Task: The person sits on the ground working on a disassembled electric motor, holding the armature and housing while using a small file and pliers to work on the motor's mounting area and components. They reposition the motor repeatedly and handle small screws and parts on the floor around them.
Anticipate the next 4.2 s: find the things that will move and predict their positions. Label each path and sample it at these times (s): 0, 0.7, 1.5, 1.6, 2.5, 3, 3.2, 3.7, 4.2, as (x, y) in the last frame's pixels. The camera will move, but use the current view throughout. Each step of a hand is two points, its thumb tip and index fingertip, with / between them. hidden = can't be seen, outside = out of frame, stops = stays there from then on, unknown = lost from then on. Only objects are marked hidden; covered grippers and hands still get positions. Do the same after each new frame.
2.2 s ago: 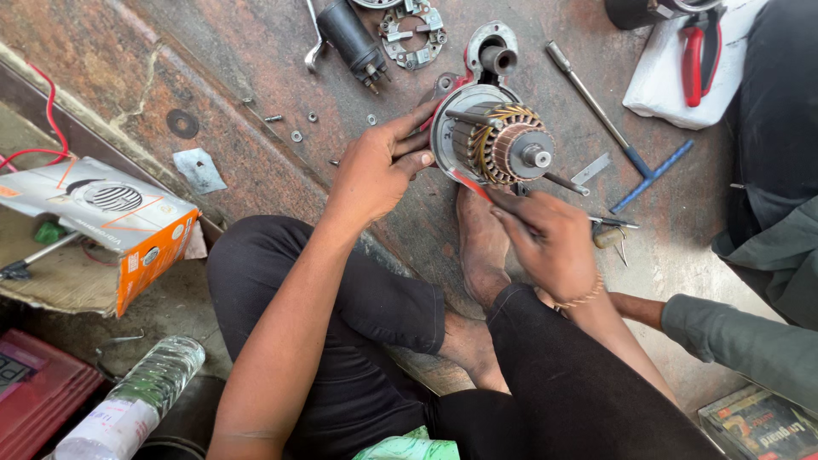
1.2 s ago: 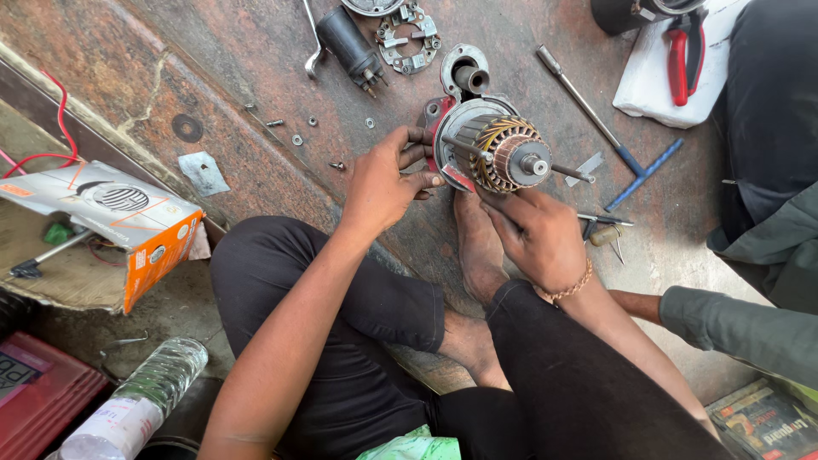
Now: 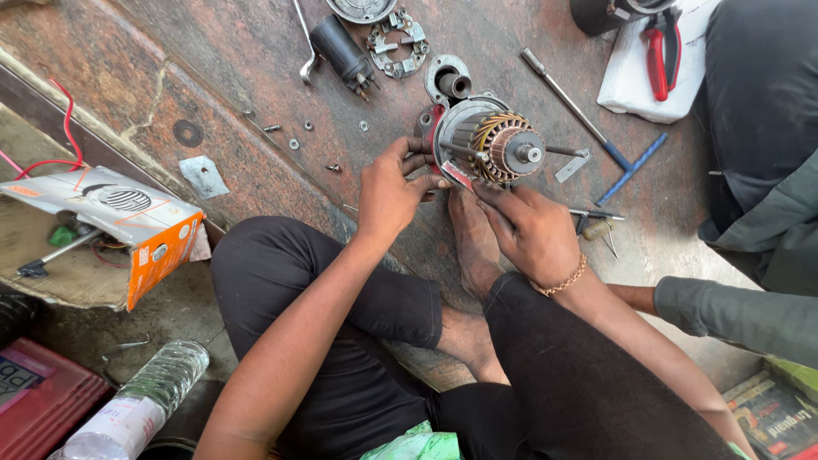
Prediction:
thin red file blade: (463, 180) (490, 188) (484, 184) (480, 181) (471, 179) (483, 184) stops
left hand: (443, 178)/(432, 149) (471, 185)/(452, 166) (450, 172)/(463, 60) (448, 170)/(461, 68) (440, 154)/(456, 71) (448, 176)/(429, 86) (447, 158)/(432, 84) (446, 150)/(431, 89) (447, 155)/(435, 92)
right hand: (491, 214)/(480, 191) (512, 225)/(503, 200) (511, 218)/(499, 195) (506, 211)/(496, 192) (488, 205)/(474, 185) (507, 213)/(497, 192) (503, 212)/(495, 190) (505, 213)/(499, 189) (497, 221)/(484, 199)

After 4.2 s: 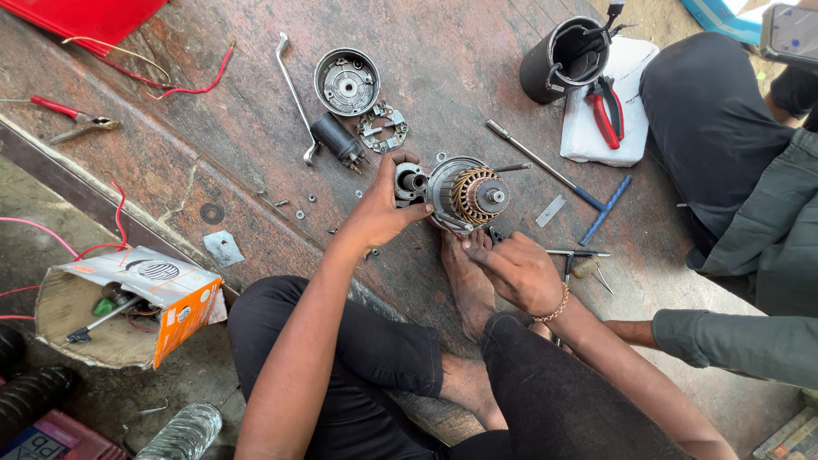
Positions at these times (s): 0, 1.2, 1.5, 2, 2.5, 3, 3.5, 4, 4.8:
thin red file blade: (461, 238) (462, 234) (476, 244) (486, 243) (497, 246) (481, 242) (479, 245) (468, 248) (475, 242)
right hand: (482, 265)/(465, 246) (486, 260)/(476, 238) (483, 254)/(480, 236) (488, 248)/(484, 233) (491, 245)/(488, 233) (486, 246)/(483, 234) (480, 249)/(476, 237) (474, 253)/(462, 241) (491, 260)/(495, 253)

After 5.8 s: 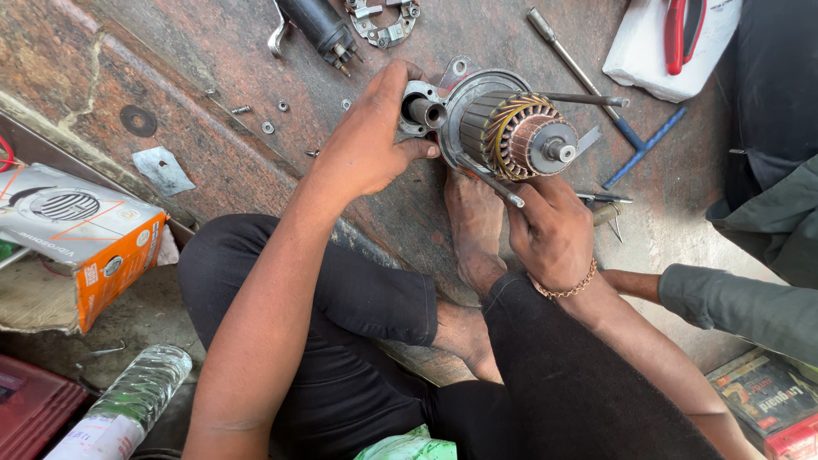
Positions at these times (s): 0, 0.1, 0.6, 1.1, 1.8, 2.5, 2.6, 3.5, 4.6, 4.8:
starter motor housing with copper armature: (495, 128) (495, 128) (482, 124) (472, 113) (470, 114) (473, 116) (475, 115) (483, 117) (489, 123) (490, 124)
thin red file blade: hidden hidden hidden (476, 166) (480, 170) (472, 178) (468, 177) (473, 174) (502, 187) (500, 190)
left hand: (439, 153)/(416, 82) (437, 152)/(412, 82) (443, 147)/(410, 40) (436, 135)/(404, 71) (438, 136)/(401, 74) (437, 142)/(405, 83) (436, 148)/(407, 80) (438, 154)/(411, 81) stops
right hand: (512, 204)/(512, 192) (510, 202)/(511, 191) (509, 202)/(501, 182) (486, 185)/(486, 172) (481, 191)/(489, 183) (480, 189)/(483, 182) (480, 189)/(482, 178) (474, 177)/(485, 170) (484, 186)/(504, 191) (489, 190)/(505, 188)

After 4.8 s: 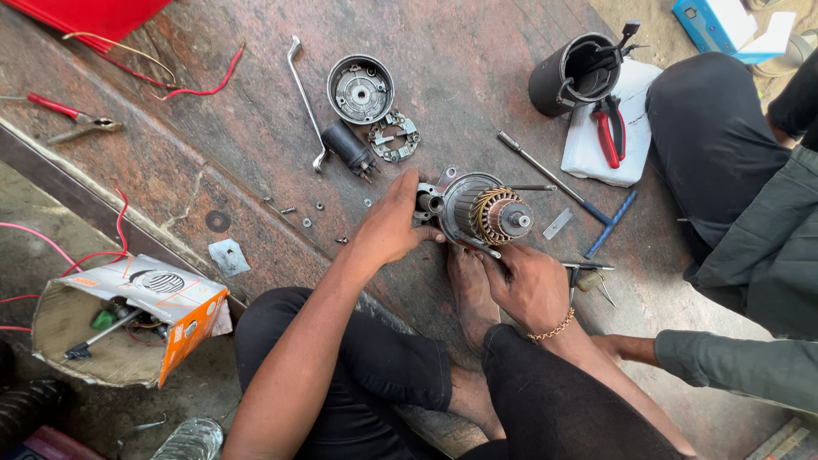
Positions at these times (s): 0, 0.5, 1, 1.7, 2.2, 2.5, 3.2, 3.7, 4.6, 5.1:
thin red file blade: (495, 261) (489, 259) hidden hidden hidden hidden hidden hidden hidden (477, 255)
right hand: (485, 261)/(498, 260) (485, 263)/(494, 253) (488, 264)/(494, 253) (487, 263)/(492, 252) (489, 264)/(493, 252) (487, 263)/(491, 254) (489, 262)/(491, 251) (485, 263)/(489, 253) (482, 268)/(478, 259) (482, 265)/(488, 261)

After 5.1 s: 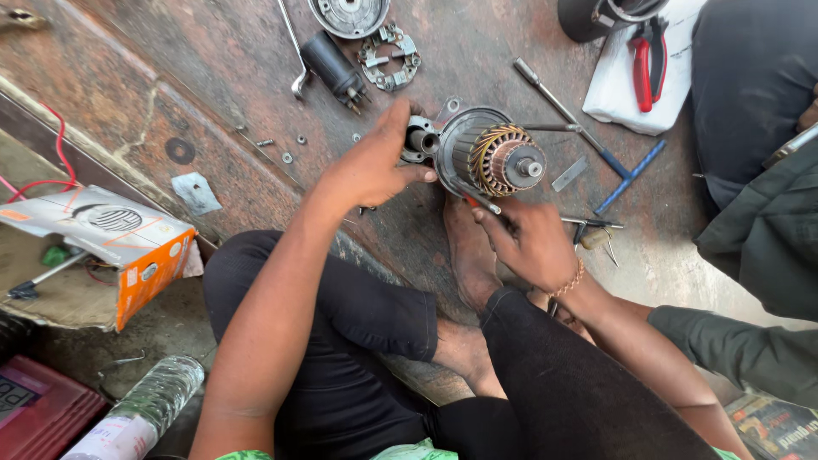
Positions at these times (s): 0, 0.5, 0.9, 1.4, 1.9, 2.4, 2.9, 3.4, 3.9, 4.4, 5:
thin red file blade: (476, 204) (472, 201) (471, 200) hidden hidden hidden (467, 199) stops
right hand: (480, 216)/(487, 212) (479, 215)/(483, 208) (479, 220)/(478, 209) (483, 222)/(477, 202) (486, 220)/(479, 202) (472, 215)/(477, 211) (472, 213)/(471, 197) (465, 208)/(468, 202) (473, 216)/(479, 210) (475, 213)/(471, 206) (472, 218)/(480, 212)

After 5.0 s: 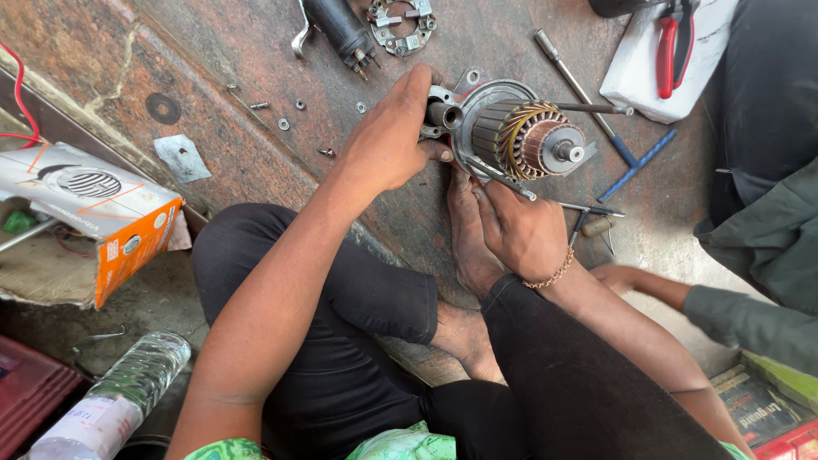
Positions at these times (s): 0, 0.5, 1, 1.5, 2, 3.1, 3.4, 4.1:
thin red file blade: (472, 178) (474, 174) (469, 170) (469, 163) (486, 190) (479, 188) stops
left hand: (440, 153)/(429, 86) (437, 151)/(430, 88) (442, 151)/(434, 88) (442, 142)/(425, 95) (453, 190)/(417, 132) (455, 185)/(417, 129) stops
right hand: (480, 200)/(488, 194) (479, 191)/(486, 187) (472, 187)/(476, 182) (471, 180)/(479, 179) (499, 210)/(507, 205) (491, 208)/(494, 199) stops

